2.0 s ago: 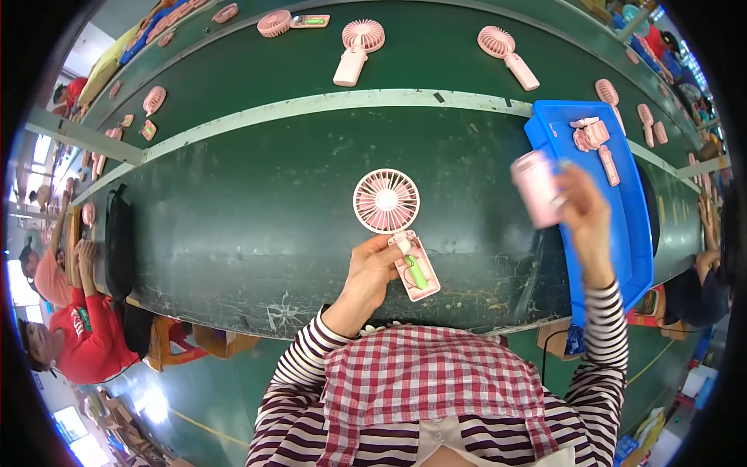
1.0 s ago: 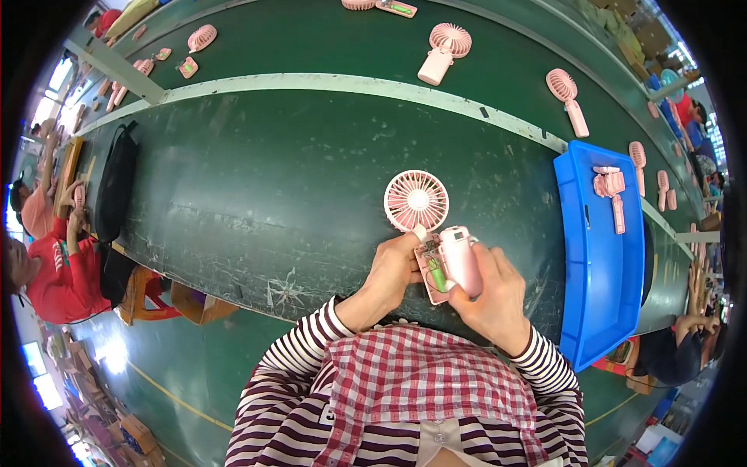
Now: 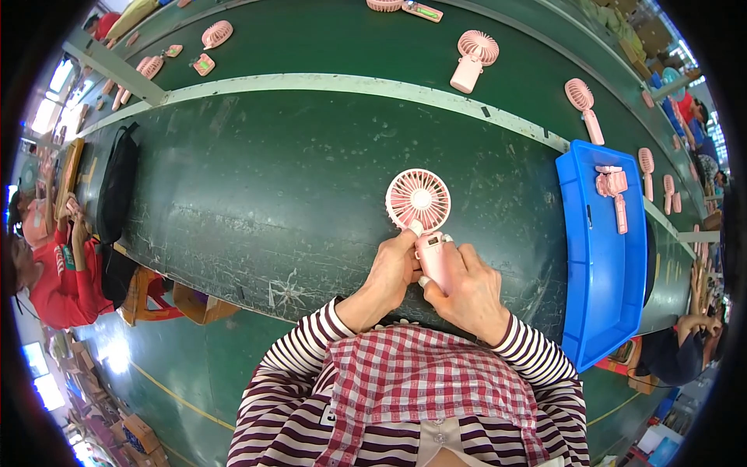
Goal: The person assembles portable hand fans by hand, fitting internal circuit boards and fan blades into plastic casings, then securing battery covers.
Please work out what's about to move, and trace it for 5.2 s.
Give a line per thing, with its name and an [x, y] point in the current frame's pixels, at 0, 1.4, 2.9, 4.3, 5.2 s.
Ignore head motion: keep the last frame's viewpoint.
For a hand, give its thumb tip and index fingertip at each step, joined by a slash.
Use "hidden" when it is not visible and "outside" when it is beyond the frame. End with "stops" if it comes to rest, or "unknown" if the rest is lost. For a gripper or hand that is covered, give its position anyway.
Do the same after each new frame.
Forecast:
pink hand fan: [424, 221] [451, 220] [443, 171] [477, 32] [477, 32]
pink plastic battery cover: [434, 262] [462, 268] [447, 221] [489, 53] [489, 53]
pink hand fan with open handle and green battery: [214, 42] [214, 42] [214, 42] [308, 27] [394, 70]
left hand: [415, 224]/[435, 233] [430, 235]/[444, 227] [419, 204]/[428, 183] [312, 43]/[290, 43] [379, 117]/[381, 102]
right hand: [436, 281]/[447, 245] [428, 272]/[431, 256] [422, 227]/[411, 213] [419, 196]/[418, 193] [428, 182]/[429, 173]

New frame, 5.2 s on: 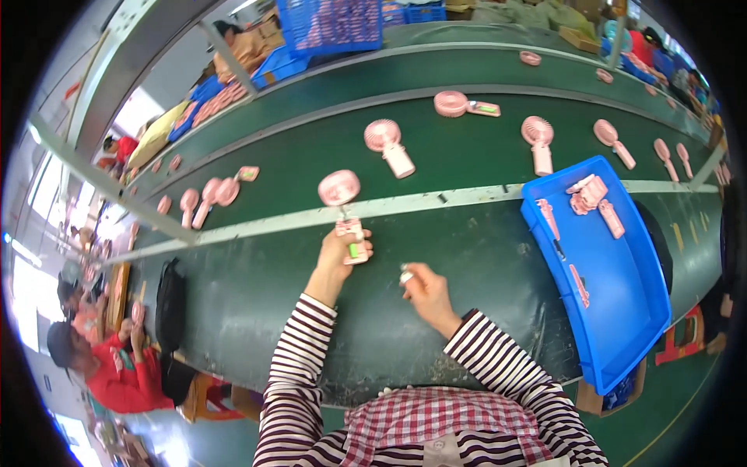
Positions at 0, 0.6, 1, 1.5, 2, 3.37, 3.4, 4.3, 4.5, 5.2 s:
pink hand fan with open handle and green battery: [343, 203] [369, 277] [381, 292] [381, 308] [372, 319] [365, 317] [365, 316] [361, 312] [365, 314] [354, 324]
left hand: [357, 235]/[357, 222] [411, 335]/[412, 321] [422, 345]/[426, 326] [409, 326]/[415, 322] [414, 332]/[416, 319] [408, 323]/[417, 324] [408, 323]/[418, 325] [396, 311]/[412, 307] [398, 313]/[414, 309] [392, 313]/[411, 310]
right hand: [404, 277]/[405, 270] [389, 267]/[412, 222] [404, 266]/[416, 237] [422, 283]/[414, 268] [414, 302]/[413, 283] [407, 330]/[400, 321] [408, 331]/[401, 321] [416, 337]/[418, 331] [418, 336]/[418, 328] [426, 320]/[417, 316]

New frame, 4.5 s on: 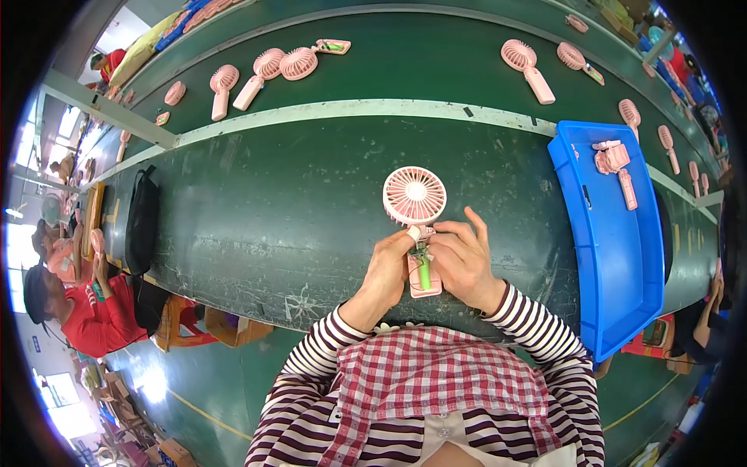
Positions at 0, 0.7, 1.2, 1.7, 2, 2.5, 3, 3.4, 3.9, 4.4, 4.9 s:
pink hand fan with open handle and green battery: [417, 216] [418, 221] [418, 222] [419, 225] [420, 228] [420, 231] [423, 233] [423, 234] [425, 235] [430, 236] [432, 234]
left hand: [413, 228]/[429, 227] [407, 227]/[427, 227] [408, 228]/[426, 228] [408, 232]/[427, 231] [419, 246]/[428, 243] [423, 256]/[429, 247] [425, 255]/[431, 249] [427, 255]/[433, 253] [426, 255]/[434, 253] [435, 274]/[441, 253] [440, 274]/[447, 254]
right hand: [433, 258]/[435, 249] [446, 241]/[438, 234] [447, 244]/[437, 237] [439, 258]/[433, 244] [437, 264]/[433, 248] [437, 266]/[435, 251] [438, 267]/[440, 256] [440, 270]/[438, 254] [443, 269]/[442, 255] [445, 271]/[445, 258] [451, 268]/[448, 255]

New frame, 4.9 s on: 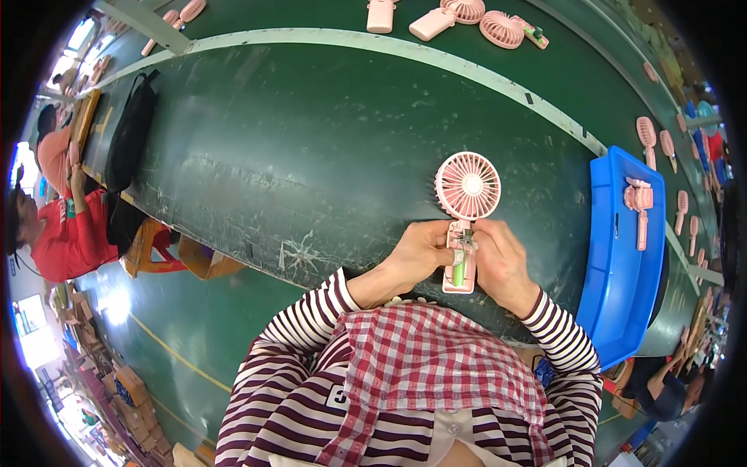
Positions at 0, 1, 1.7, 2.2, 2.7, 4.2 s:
left hand: [464, 255]/[473, 235] [456, 241]/[466, 235] [461, 256]/[471, 240] [464, 250]/[471, 240] [459, 240]/[465, 239] [453, 215]/[460, 222]
right hand: [475, 252]/[478, 237] [474, 256]/[478, 244] [481, 255]/[481, 241] [478, 258]/[479, 240] [474, 255]/[478, 240] [487, 235]/[485, 226]

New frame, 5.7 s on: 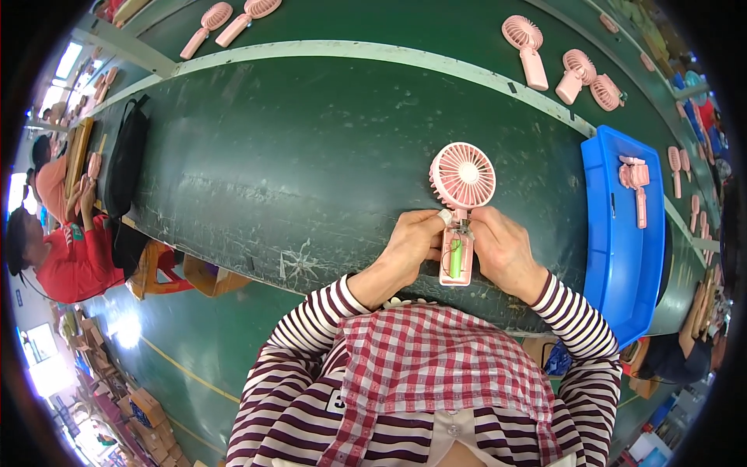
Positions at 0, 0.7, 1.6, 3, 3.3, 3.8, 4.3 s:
pink hand fan with open handle and green battery: [461, 202] [468, 200] [471, 201] [428, 171] [427, 171] [425, 180] [426, 187]
left hand: [448, 211]/[457, 219] [467, 222]/[470, 229] [467, 222]/[472, 226] [441, 191]/[446, 183] [441, 194]/[445, 187] [431, 201]/[437, 196] [435, 214]/[442, 207]
right hand: [478, 240]/[476, 229] [478, 236]/[479, 226] [476, 233]/[479, 224] [450, 230]/[468, 194] [447, 224]/[466, 184] [526, 253]/[546, 216] [601, 175]/[610, 169]

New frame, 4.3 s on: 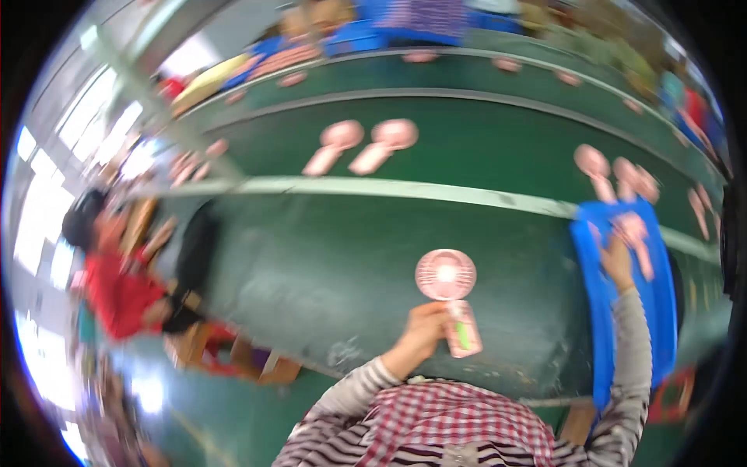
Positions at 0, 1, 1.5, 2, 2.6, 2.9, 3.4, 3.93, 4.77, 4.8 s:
pink hand fan with open handle and green battery: [451, 292] [467, 291] [463, 289] [465, 289] [464, 289] stops
pink plastic battery cover: hidden [568, 293] [458, 390] [464, 391] [530, 248] [528, 248] stops
left hand: [459, 312]/[464, 306] [475, 306]/[478, 305] [471, 304]/[475, 305] [473, 303]/[476, 306] [468, 302]/[470, 304] stops
right hand: [608, 247]/[616, 238] [579, 296]/[577, 288] [480, 387]/[466, 374] [484, 403]/[463, 381] [524, 263]/[533, 243] [520, 263]/[530, 242] [518, 266]/[528, 243] stops

